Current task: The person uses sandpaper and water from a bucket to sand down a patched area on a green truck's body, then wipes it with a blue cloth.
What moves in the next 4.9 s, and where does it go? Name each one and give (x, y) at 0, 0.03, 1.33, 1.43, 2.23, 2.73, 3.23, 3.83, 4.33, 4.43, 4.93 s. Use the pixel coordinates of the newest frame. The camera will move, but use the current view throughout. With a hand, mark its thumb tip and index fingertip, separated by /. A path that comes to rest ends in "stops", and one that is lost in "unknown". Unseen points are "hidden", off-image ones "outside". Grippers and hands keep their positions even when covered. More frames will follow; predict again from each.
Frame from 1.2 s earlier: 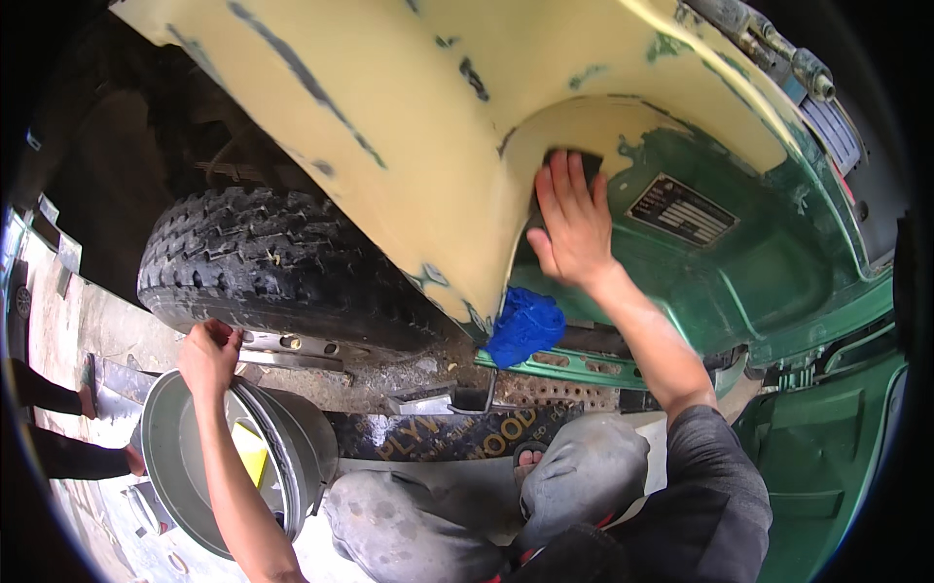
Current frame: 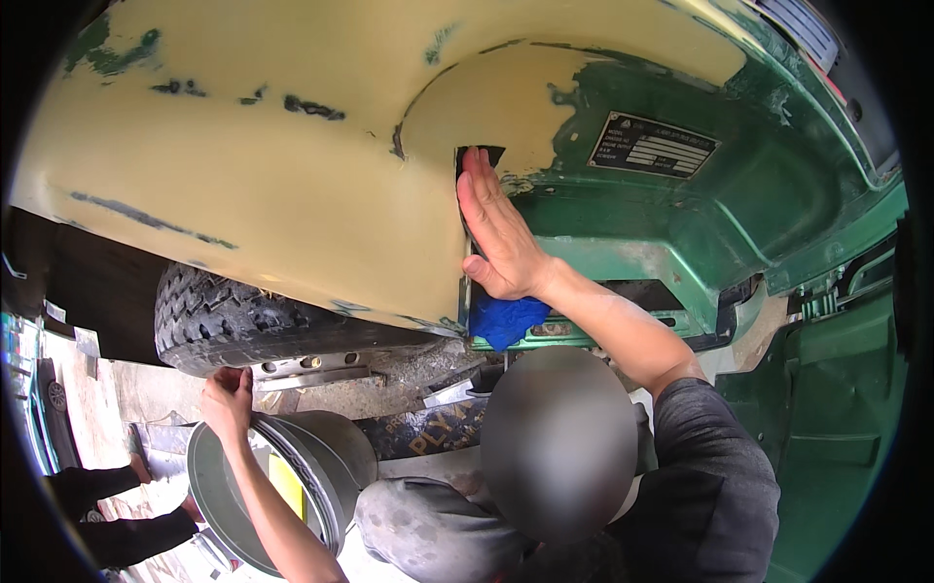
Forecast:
dark sandpaper sheet: (480, 168) (474, 165) (492, 111) (503, 153) (520, 138) (487, 159) (461, 180) hidden hidden hidden (510, 204)
left hand: (246, 376)/(236, 383) (247, 375)/(236, 382) (247, 376)/(239, 385) (242, 374)/(234, 383) (243, 372)/(237, 382) (241, 371)/(233, 379) (242, 372)/(234, 381) (242, 367)/(234, 374) (254, 363)/(249, 367) stops
right hand: (444, 257)/(443, 159) (450, 260)/(447, 165) (444, 188)/(451, 103) (463, 223)/(468, 151) (482, 205)/(485, 137) (461, 236)/(457, 162) (447, 266)/(441, 188) (453, 243)/(438, 171) (464, 224)/(444, 170) (467, 223)/(444, 170) (540, 190)/(505, 166)

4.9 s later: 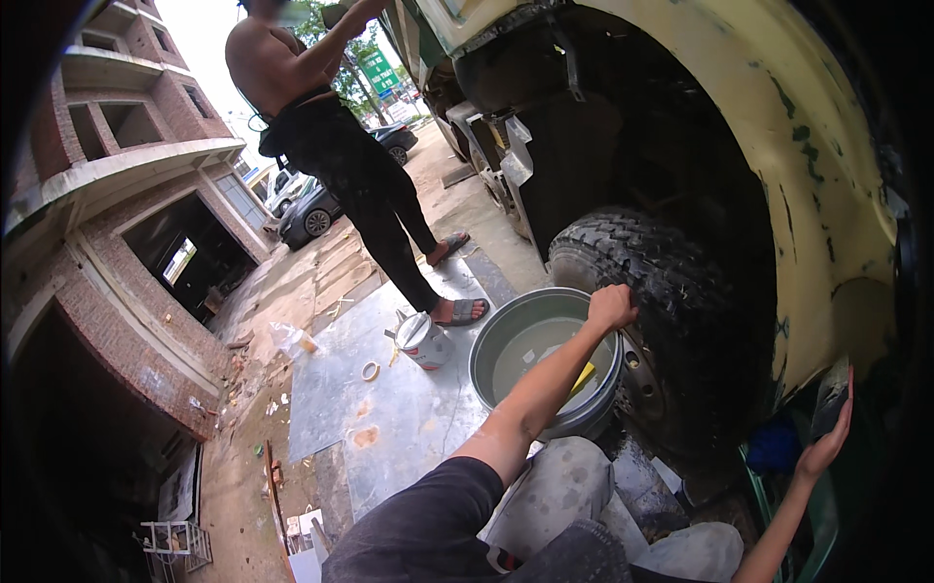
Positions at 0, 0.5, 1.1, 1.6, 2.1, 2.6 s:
dark sandpaper sheet: (832, 396) (811, 431) (763, 457) (751, 458) (672, 388) (566, 301)
blue cloth: (773, 446) (773, 446) (773, 446) (771, 438) (655, 394) (551, 326)
left hand: (634, 311)/(625, 307) (634, 311)/(625, 305) (637, 309)/(628, 305) (646, 326)/(645, 314) (653, 352)/(676, 356) (525, 292)/(550, 287)
right hand: (848, 403)/(848, 372) (837, 426)/(830, 406) (779, 450)/(778, 456) (770, 446)/(773, 450) (701, 371)/(704, 367) (589, 284)/(584, 295)

